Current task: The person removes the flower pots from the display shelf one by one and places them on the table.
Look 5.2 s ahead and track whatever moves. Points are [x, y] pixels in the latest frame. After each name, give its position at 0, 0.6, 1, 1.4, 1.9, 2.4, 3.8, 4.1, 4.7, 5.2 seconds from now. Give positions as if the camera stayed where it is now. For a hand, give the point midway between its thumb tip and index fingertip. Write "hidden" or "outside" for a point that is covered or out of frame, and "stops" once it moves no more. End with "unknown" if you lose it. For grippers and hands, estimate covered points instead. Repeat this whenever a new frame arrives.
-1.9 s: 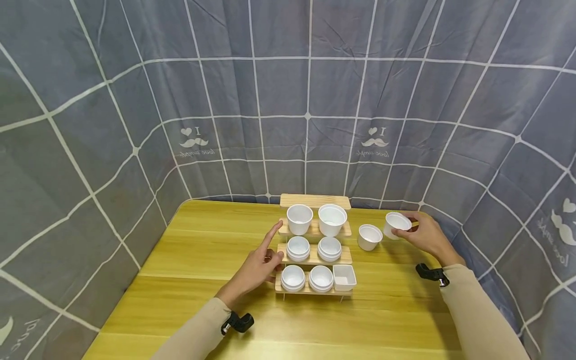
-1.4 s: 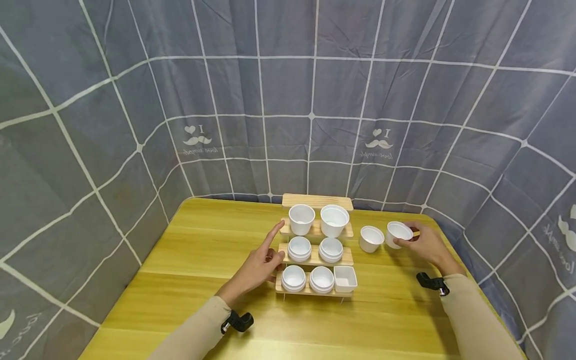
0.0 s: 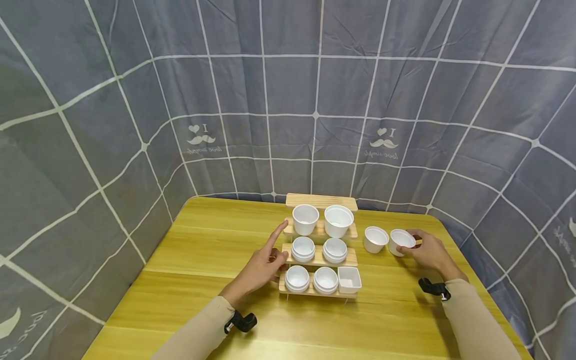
right hand: [400, 242] [401, 241] [402, 240] [401, 234] [395, 228] [388, 226] [371, 224] [367, 222] [356, 219] [346, 220]

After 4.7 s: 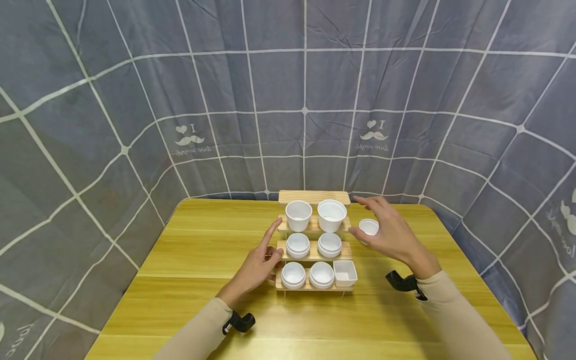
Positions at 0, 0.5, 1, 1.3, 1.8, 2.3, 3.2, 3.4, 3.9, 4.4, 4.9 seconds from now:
white round flower pot: [331, 215] [331, 215] [331, 215] [331, 215] [331, 215] [330, 216] [330, 216] [331, 215] [335, 214] [342, 215] [348, 215]
right hand: [350, 214] [339, 216] [332, 215] [328, 214] [325, 213] [323, 214] [323, 214] [324, 213] [330, 211] [337, 212] [343, 210]

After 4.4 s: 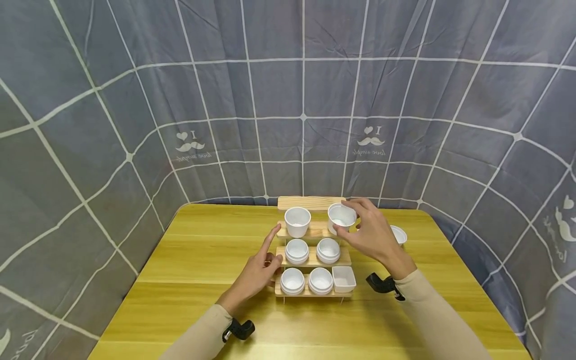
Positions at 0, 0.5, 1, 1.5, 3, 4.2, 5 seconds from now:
white round flower pot: [341, 218] [347, 217] [354, 217] [359, 216] [382, 218] [405, 221] [415, 224]
right hand: [336, 215] [342, 213] [348, 214] [354, 213] [376, 215] [401, 219] [411, 222]

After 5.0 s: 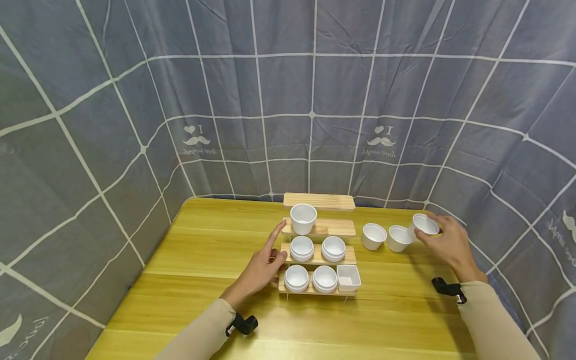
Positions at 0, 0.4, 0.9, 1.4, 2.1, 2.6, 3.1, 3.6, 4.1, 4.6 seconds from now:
white round flower pot: [424, 227] [429, 229] [431, 231] [431, 231] [427, 238] stops
right hand: [420, 224] [425, 225] [428, 227] [428, 229] [424, 236] [425, 237] [427, 238] [429, 239] [430, 236] [426, 232]

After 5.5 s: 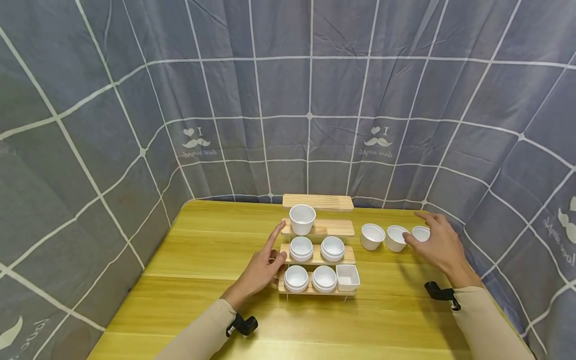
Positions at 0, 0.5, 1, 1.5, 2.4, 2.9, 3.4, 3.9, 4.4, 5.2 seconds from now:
right hand: [407, 223] [395, 222] [379, 220] [366, 217] [337, 215] [323, 218] [313, 220] [304, 219] [299, 218] [298, 217]

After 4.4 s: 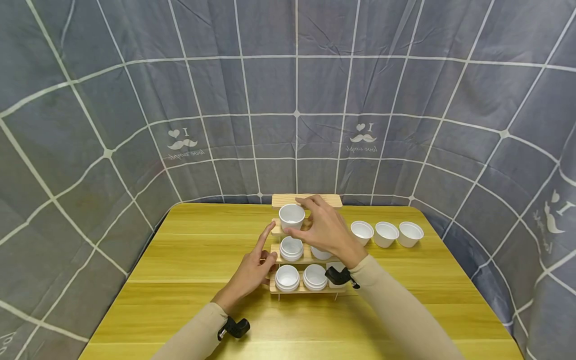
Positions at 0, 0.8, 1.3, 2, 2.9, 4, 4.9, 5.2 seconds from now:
white round flower pot: [292, 217] [292, 216] [291, 215] [291, 215] [296, 213] [315, 212] [345, 213] [356, 217]
right hand: [287, 217] [286, 215] [286, 213] [285, 212] [290, 212] [310, 209] [340, 210] [351, 216]

